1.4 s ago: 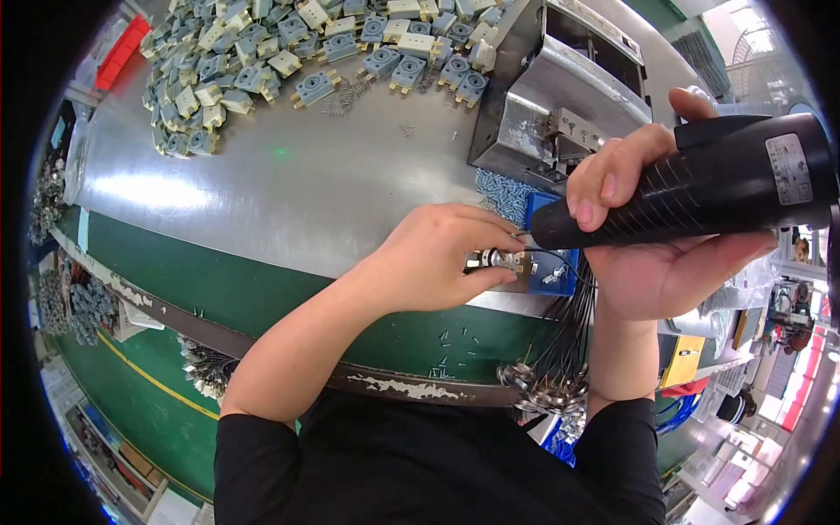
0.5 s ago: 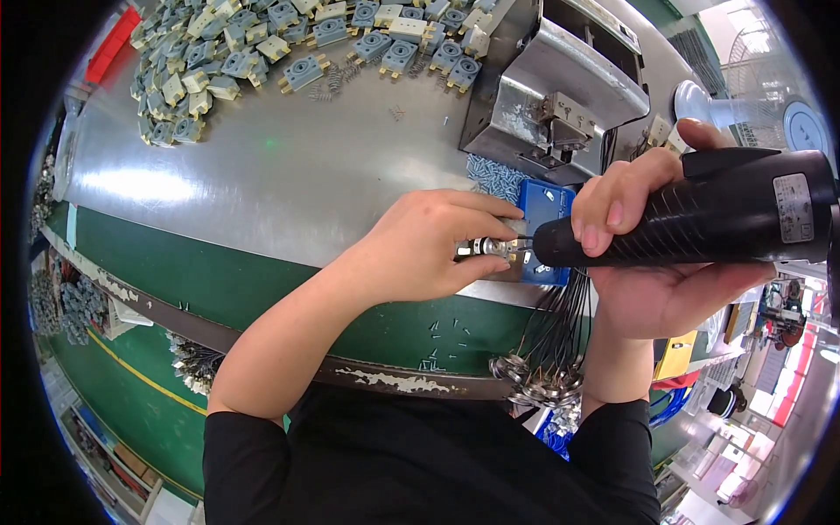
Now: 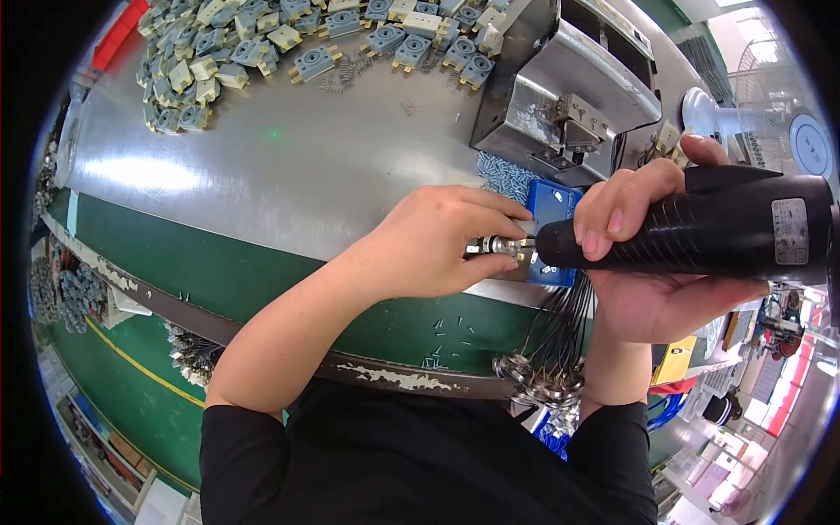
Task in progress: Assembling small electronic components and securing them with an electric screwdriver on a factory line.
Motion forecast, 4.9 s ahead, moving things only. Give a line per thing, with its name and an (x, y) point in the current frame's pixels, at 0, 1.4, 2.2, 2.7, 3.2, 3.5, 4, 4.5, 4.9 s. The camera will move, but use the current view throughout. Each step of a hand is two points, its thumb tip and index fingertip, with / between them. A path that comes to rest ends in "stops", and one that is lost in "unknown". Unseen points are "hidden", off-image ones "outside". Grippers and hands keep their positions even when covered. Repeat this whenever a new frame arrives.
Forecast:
black electric screwdriver: (696, 230) (729, 129) (716, 118) (684, 206) (669, 232) (661, 245) (717, 215) (674, 151) (699, 146)
assembled thermostat with metal cap and black lead: (496, 245) (497, 246) (498, 245) (491, 244) (489, 243) (487, 244) (502, 245) (499, 286) (500, 285)
left hand: (506, 263)/(515, 239) (497, 266)/(511, 239) (497, 268)/(514, 237) (504, 266)/(516, 231) (505, 268)/(519, 237) (506, 267)/(517, 239) (509, 264)/(521, 229) (502, 286)/(514, 265) (499, 287)/(514, 267)
right hand: (778, 314)/(677, 104) (809, 197)/(724, 59) (804, 183)/(696, 40) (787, 295)/(652, 68) (731, 365)/(629, 145) (714, 381)/(628, 162) (804, 341)/(753, 78) (690, 232)/(673, 128) (532, 310)/(534, 264)

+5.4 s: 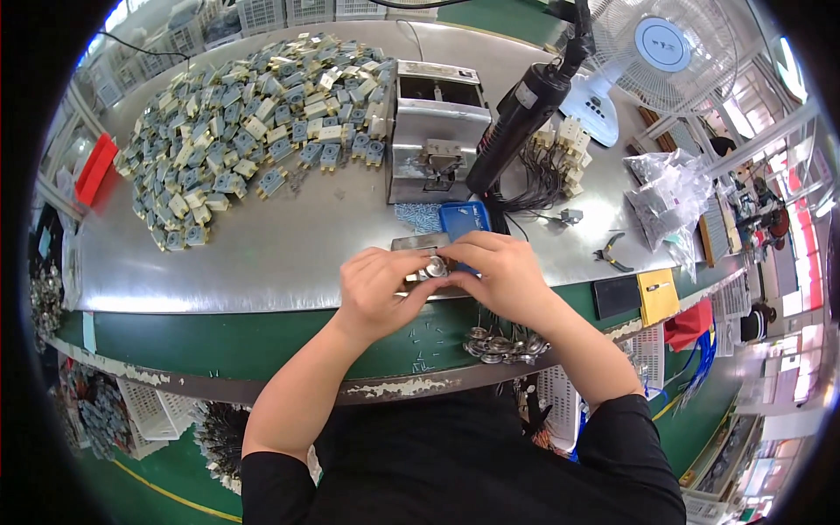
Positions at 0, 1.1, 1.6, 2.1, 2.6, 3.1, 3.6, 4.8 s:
assembled thermostat with metal cap and black lead: (432, 268) (574, 105) stops
round metal cap with black lead: hidden hidden (580, 328) (510, 247) (410, 267) (421, 262) (432, 268) (417, 256)
left hand: (437, 280)/(424, 262) (483, 372)/(497, 342) (489, 366)/(494, 342) (457, 327)/(451, 265) (413, 272)/(406, 262) (422, 265)/(427, 254) (435, 278)/(439, 263) (398, 260)/(406, 254)
right hand: (450, 280)/(444, 253) (549, 171)/(553, 170) (524, 249)/(516, 259) (510, 240)/(515, 236) (439, 261)/(432, 257) (448, 264)/(443, 252) (454, 265)/(456, 259) (438, 259)/(433, 241)

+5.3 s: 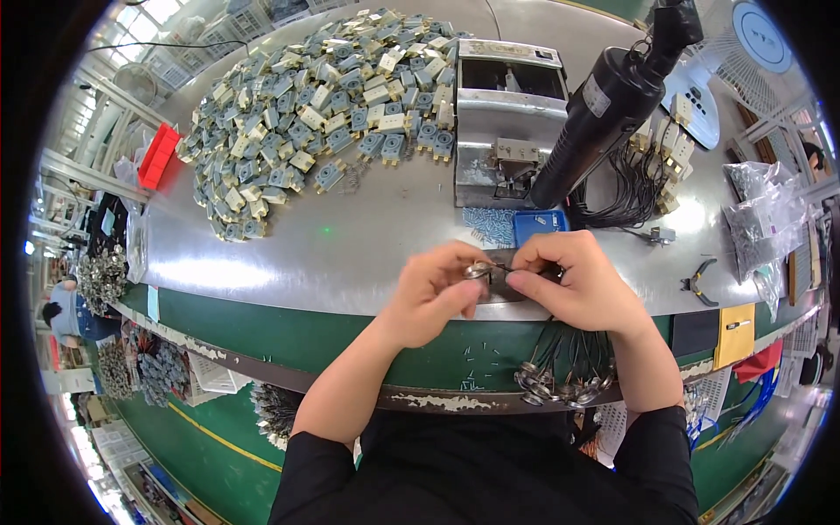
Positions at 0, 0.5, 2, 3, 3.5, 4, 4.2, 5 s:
round metal cap with black lead: (478, 273) (488, 302) (527, 265) (519, 242) (557, 252) (548, 259) (553, 263) (559, 274)
grey and cream switch housing: hidden hidden hidden (385, 297) (452, 273) (485, 277) (493, 276) (492, 276)
left hand: (475, 279)/(486, 271) (486, 305)/(499, 301) (283, 226)/(265, 212) (379, 306)/(367, 280) (462, 267)/(476, 243) (476, 291)/(480, 262) (488, 289)/(492, 265) (446, 240)/(450, 232)
right hand: (517, 283)/(517, 273) (529, 287)/(522, 284) (559, 273)/(555, 251) (552, 254)/(555, 242) (570, 252)/(575, 243) (560, 251)/(572, 240) (565, 258)/(555, 244) (583, 277)/(573, 278)

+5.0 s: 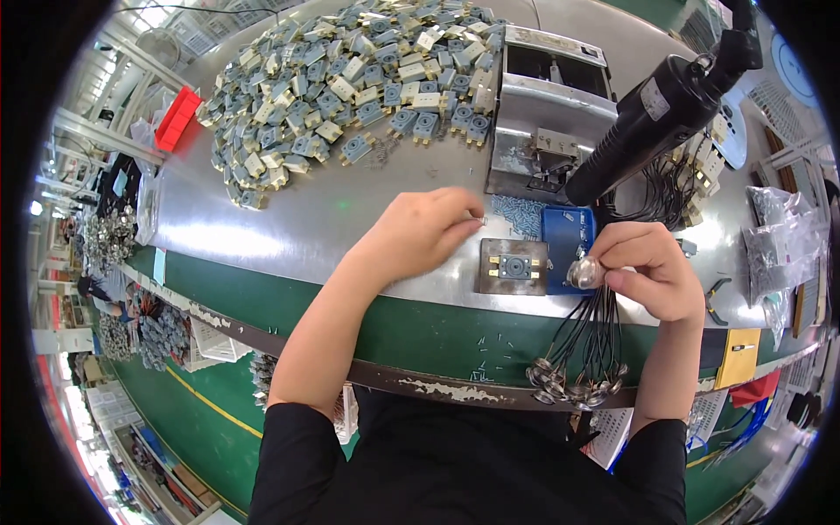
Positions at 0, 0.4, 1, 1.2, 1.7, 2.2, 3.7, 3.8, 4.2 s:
round metal cap with black lead: (585, 273) (582, 250) (571, 240) (563, 239) (515, 259) (518, 268) stops
left hand: (472, 226)/(476, 218) (498, 245)/(512, 230) (512, 278)/(519, 262) (513, 281)/(522, 258) (516, 274)/(521, 239) (519, 282)/(518, 254) stops
right hand: (609, 278)/(598, 278) (608, 264)/(602, 248) (598, 258)/(596, 245) (593, 257)/(590, 243) (552, 259)/(545, 251) (549, 270)/(541, 259) (555, 261)/(542, 248) (549, 257)/(533, 239) (540, 257)/(514, 221)

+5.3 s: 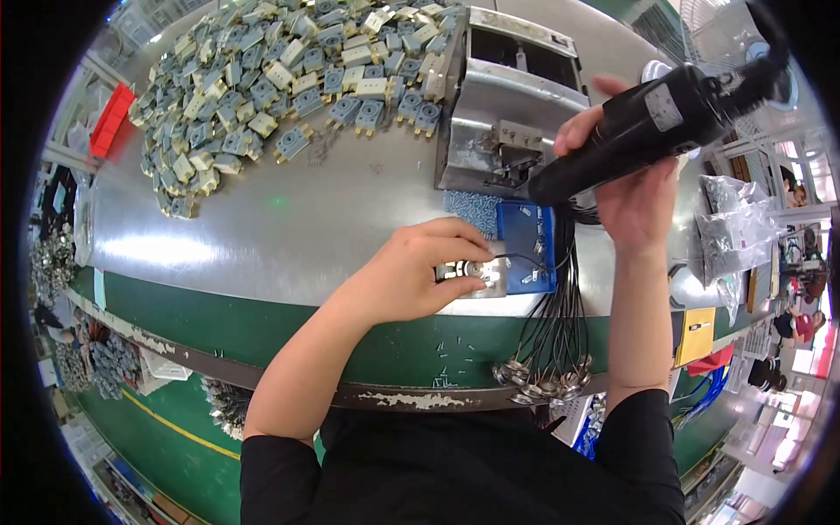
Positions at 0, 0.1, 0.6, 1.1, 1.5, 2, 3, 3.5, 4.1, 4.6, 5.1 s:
black electric screwdriver: (630, 134) (628, 121) (638, 84) (639, 88) (635, 180) (606, 193) (683, 167) (641, 92) (625, 85) (604, 179) (557, 180)
right hand: (684, 164)/(595, 64) (694, 146)/(575, 62) (731, 107)/(609, 25) (723, 123)/(599, 34) (752, 240)/(593, 82) (701, 249)/(560, 106) (775, 279)/(658, 56) (734, 127)/(617, 25) (712, 101)/(600, 20) (734, 233)/(550, 79) (656, 239)/(506, 95)

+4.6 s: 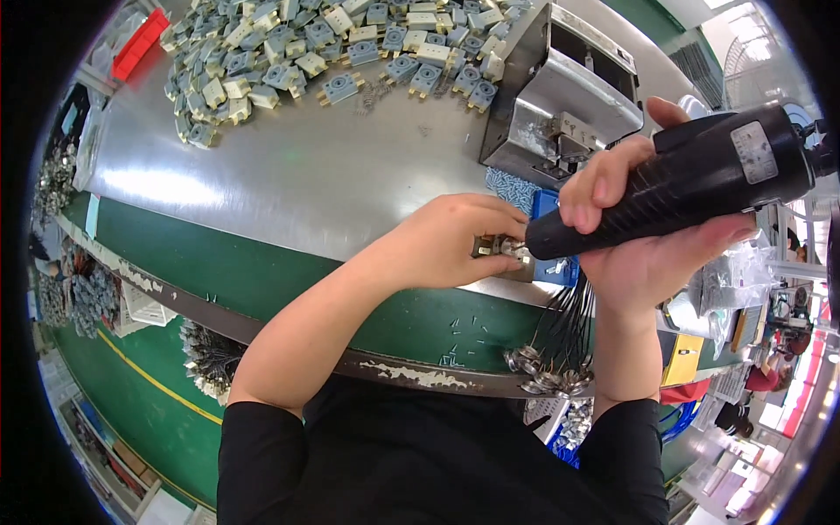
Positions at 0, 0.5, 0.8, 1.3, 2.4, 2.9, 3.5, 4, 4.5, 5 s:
black electric screwdriver: (672, 181) (642, 171) (642, 195) (628, 225) (662, 138) stops
round metal cap with black lead: (508, 245) (503, 245) (503, 244) (497, 247) (504, 274) (509, 270) (559, 277) hidden hidden hidden
grey and cream switch housing: (496, 245) (492, 246) (493, 246) (490, 250) (490, 276) (496, 271) (550, 278) hidden hidden hidden
left hand: (513, 268)/(521, 241) (511, 268)/(511, 242) (512, 269)/(516, 240) (510, 272)/(515, 243) (506, 289)/(510, 270) (506, 284)/(508, 264) (513, 305)/(500, 272) (508, 369)/(522, 349) (505, 367)/(525, 355) (504, 364)/(520, 344)
right hand: (767, 244)/(629, 87) (721, 232)/(586, 90) (706, 246)/(579, 105) (708, 330)/(585, 156) (625, 226)/(632, 191) (518, 296)/(520, 256) (552, 276)/(578, 254) (683, 214)/(702, 201) (626, 274)/(619, 282) (583, 328)/(598, 308)

